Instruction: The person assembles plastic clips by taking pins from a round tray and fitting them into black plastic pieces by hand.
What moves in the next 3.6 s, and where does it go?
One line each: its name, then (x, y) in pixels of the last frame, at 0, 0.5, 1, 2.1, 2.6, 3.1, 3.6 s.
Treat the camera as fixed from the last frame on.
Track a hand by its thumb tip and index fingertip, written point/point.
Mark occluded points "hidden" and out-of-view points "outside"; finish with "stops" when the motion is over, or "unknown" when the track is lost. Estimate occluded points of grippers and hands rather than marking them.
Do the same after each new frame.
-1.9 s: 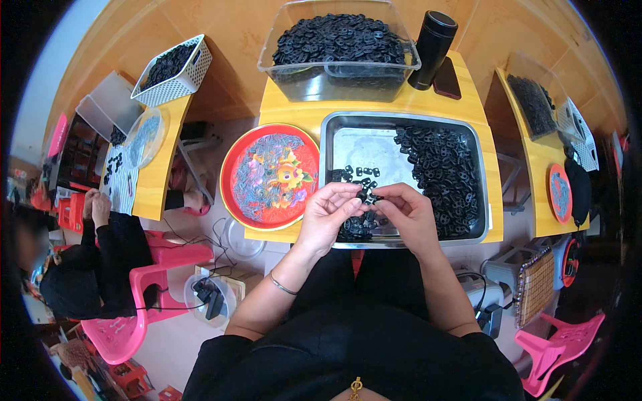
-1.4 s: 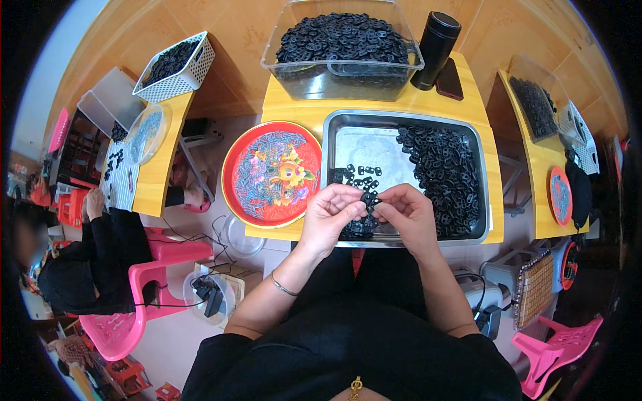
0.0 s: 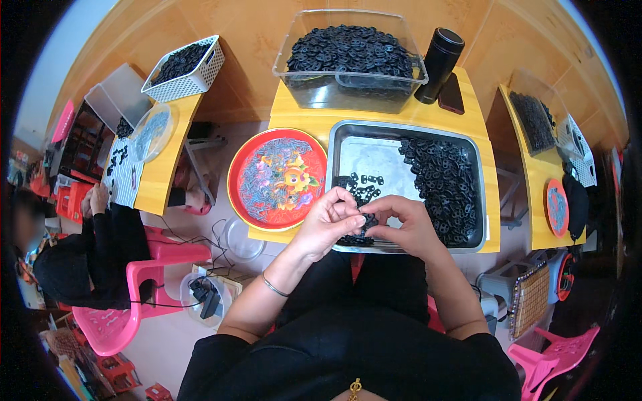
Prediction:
small black plastic clip piece: (365, 215) (367, 222) (370, 221) (397, 185) (370, 162) (363, 160) (373, 160)
small black plastic clip piece: (363, 215) (365, 221) (368, 221) (395, 185) (369, 162) (362, 160) (372, 160)
left hand: (362, 215)/(357, 202) (365, 218)/(360, 201) (366, 218)/(362, 198) (199, 179)/(184, 173) (357, 165)/(359, 156) (356, 155)/(355, 151) (368, 157)/(365, 154)
right hand: (374, 230)/(370, 206) (375, 233)/(373, 212) (376, 233)/(375, 215) (395, 192)/(400, 176) (370, 171)/(374, 153) (363, 170)/(366, 150) (373, 171)/(375, 151)

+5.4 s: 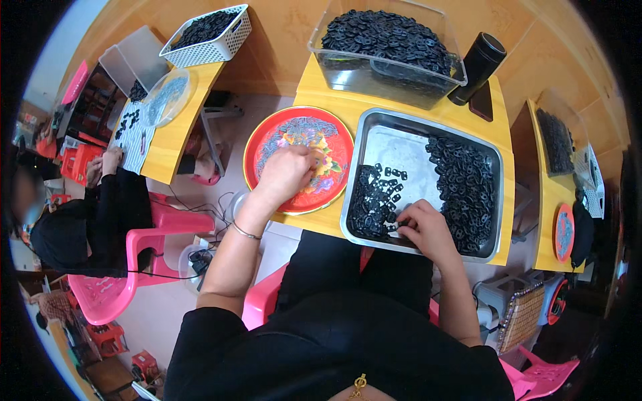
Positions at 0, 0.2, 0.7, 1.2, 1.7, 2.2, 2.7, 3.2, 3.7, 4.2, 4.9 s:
small black plastic clip piece: (399, 225) (400, 221) (405, 208) (410, 203) (398, 202) (394, 202) (394, 200) (405, 197) (401, 204) (423, 198) (425, 202)
small metal pin: hidden hidden (358, 182) (390, 197) (393, 201) (393, 201) (391, 198) hidden hidden hidden hidden
left hand: (312, 169)/(316, 162) (314, 165)/(320, 160) (354, 180)/(354, 176) (386, 195)/(389, 189) (388, 200)/(388, 189) (390, 201)/(388, 185) (387, 196)/(388, 195) (398, 196)/(399, 195) (399, 199)/(400, 200) (396, 188)/(401, 183) (387, 195)/(389, 190)
right hand: (406, 227)/(407, 218) (408, 224)/(410, 216) (415, 211)/(411, 203) (415, 205)/(413, 189) (404, 207)/(405, 196) (402, 206)/(403, 196) (403, 205)/(404, 195) (409, 199)/(409, 189) (407, 207)/(410, 200) (426, 198)/(425, 190) unknown

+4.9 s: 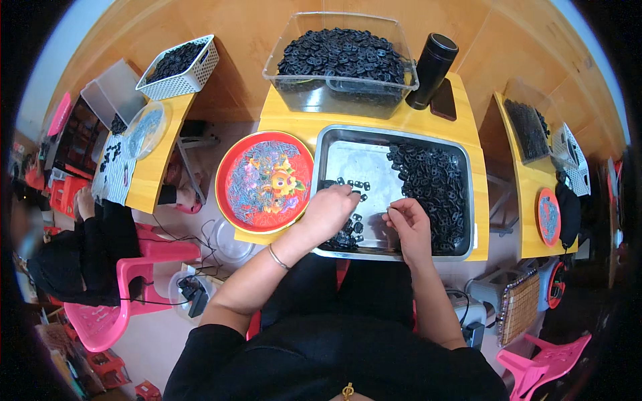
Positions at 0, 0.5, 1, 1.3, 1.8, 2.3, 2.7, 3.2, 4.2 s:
small black plastic clip piece: (388, 209) (390, 212) (373, 216) (362, 218) (363, 214) (360, 218) (354, 220) (353, 218) (346, 218)
small black plastic clip piece: hidden hidden (363, 216) (355, 216) (349, 211) (351, 214) (352, 218) (351, 216) (344, 215)
left hand: (352, 207)/(353, 202) (360, 231)/(363, 222) (361, 217)/(366, 209) (353, 219)/(358, 208) (347, 215)/(352, 200) (349, 219)/(353, 201) (349, 223)/(354, 206) (347, 222)/(354, 207) (341, 221)/(344, 207)

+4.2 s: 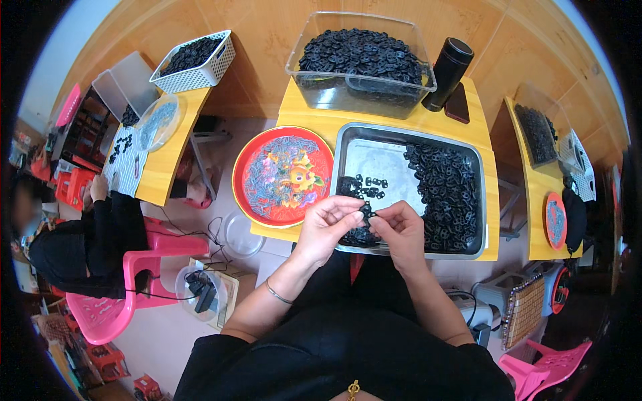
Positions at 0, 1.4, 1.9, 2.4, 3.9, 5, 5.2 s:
small black plastic clip piece: (367, 213) (366, 227) (369, 225) (385, 157) hidden hidden hidden
small black plastic clip piece: (365, 210) (365, 226) (368, 224) (385, 157) hidden hidden hidden
left hand: (362, 215)/(365, 202) (362, 221)/(354, 207) (362, 219)/(355, 206) (379, 156)/(374, 146) (313, 204)/(315, 194) (314, 199)/(317, 192) (314, 200)/(322, 192)
right hand: (376, 218)/(382, 213) (370, 235)/(369, 215) (371, 233)/(370, 216) (397, 206)/(399, 182) (404, 216)/(400, 209) (399, 224)/(398, 218) (404, 220)/(403, 215)

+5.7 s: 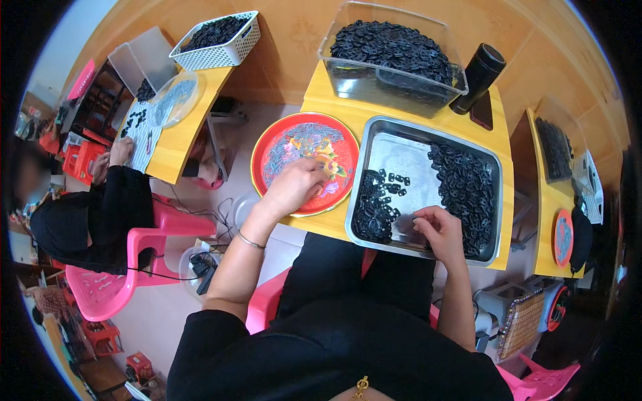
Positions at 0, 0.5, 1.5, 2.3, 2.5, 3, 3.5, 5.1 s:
small black plastic clip piece: (414, 218) (410, 217) (407, 220) (411, 210) (403, 209) (397, 200) (398, 200) (434, 201)
small metal pin: hidden hidden hidden (323, 183) (355, 187) (392, 196) (395, 197) hidden
left hand: (321, 186)/(327, 177) (329, 191)/(333, 184) (296, 202)/(293, 196) (320, 183)/(313, 184) (352, 188)/(354, 182) (389, 199)/(393, 188) (393, 201)/(393, 183) (401, 213)/(400, 204)
right hand: (422, 220)/(420, 213) (419, 218)/(417, 211) (415, 221)/(414, 216) (418, 214)/(417, 202) (411, 211)/(410, 204) (403, 208)/(405, 194) (402, 205)/(404, 196) (439, 203)/(439, 197)

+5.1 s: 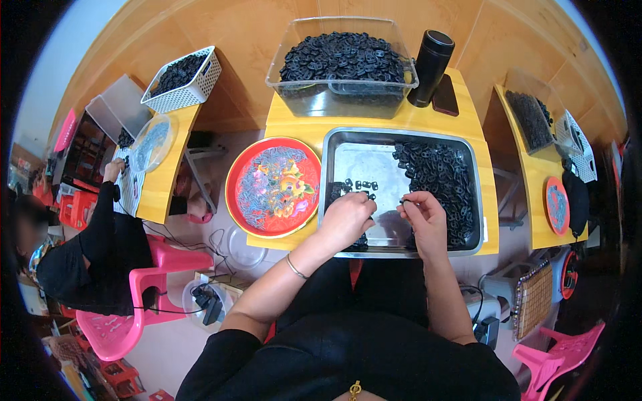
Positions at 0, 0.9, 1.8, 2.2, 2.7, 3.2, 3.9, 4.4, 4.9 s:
small black plastic clip piece: (403, 202) (402, 209) (396, 208) (396, 205) (398, 209) (398, 209) (379, 206) (415, 202) (414, 203)
left hand: (374, 219)/(371, 211) (366, 212)/(359, 208) (370, 194)/(371, 190) (307, 168)/(291, 134) (359, 215)/(362, 204) (362, 207)/(362, 208) (359, 207)/(365, 199) (361, 206)/(367, 197) (345, 230)/(348, 222)
right hand: (409, 202)/(408, 196) (405, 212)/(405, 204) (401, 210)/(402, 200) (397, 209)/(398, 198) (401, 212)/(399, 203) (400, 213)/(399, 203) (383, 210)/(380, 201) (417, 206)/(415, 196) (419, 204)/(416, 197)

